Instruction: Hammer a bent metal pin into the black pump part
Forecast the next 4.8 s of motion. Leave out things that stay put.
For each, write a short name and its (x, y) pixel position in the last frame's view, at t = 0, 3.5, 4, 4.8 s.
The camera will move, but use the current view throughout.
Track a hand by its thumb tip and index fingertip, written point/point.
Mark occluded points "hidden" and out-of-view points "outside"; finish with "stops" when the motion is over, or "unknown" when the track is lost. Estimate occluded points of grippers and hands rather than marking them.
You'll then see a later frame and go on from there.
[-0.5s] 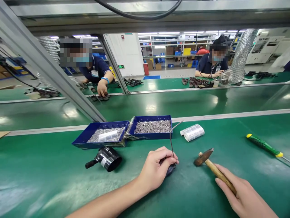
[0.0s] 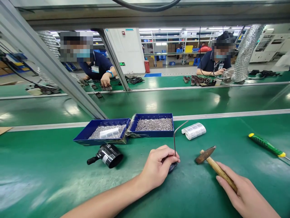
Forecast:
bent metal pin: (174, 141) (179, 155) (179, 150) (164, 135)
left hand: (176, 156)/(179, 165) (177, 162)/(180, 171) (176, 163)/(181, 172) (171, 154)/(175, 160)

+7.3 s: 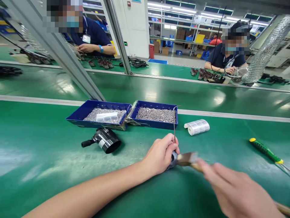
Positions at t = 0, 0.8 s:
bent metal pin: (174, 126) (174, 134)

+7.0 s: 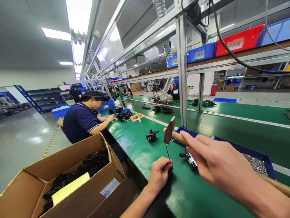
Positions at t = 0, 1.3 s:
wooden-handled hammer: (181, 139) outside
bent metal pin: (167, 150) (218, 182)
black pump part: (170, 170) outside
left hand: (170, 162)/(171, 169) (224, 209)/outside
right hand: (197, 153)/(181, 134) outside

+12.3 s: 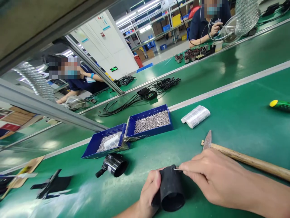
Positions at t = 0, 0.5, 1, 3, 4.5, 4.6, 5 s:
bent metal pin: (178, 169) (179, 167) (179, 170) (186, 176) (197, 181) (196, 179) (257, 155)
black pump part: (171, 188) hidden hidden hidden (178, 184) stops
right hand: (192, 170)/(195, 185) (191, 164)/(188, 174) (193, 170)/(195, 184) (200, 185)/(187, 177) (218, 188)/(214, 192) (218, 186)/(214, 188) (210, 189)/(217, 204)

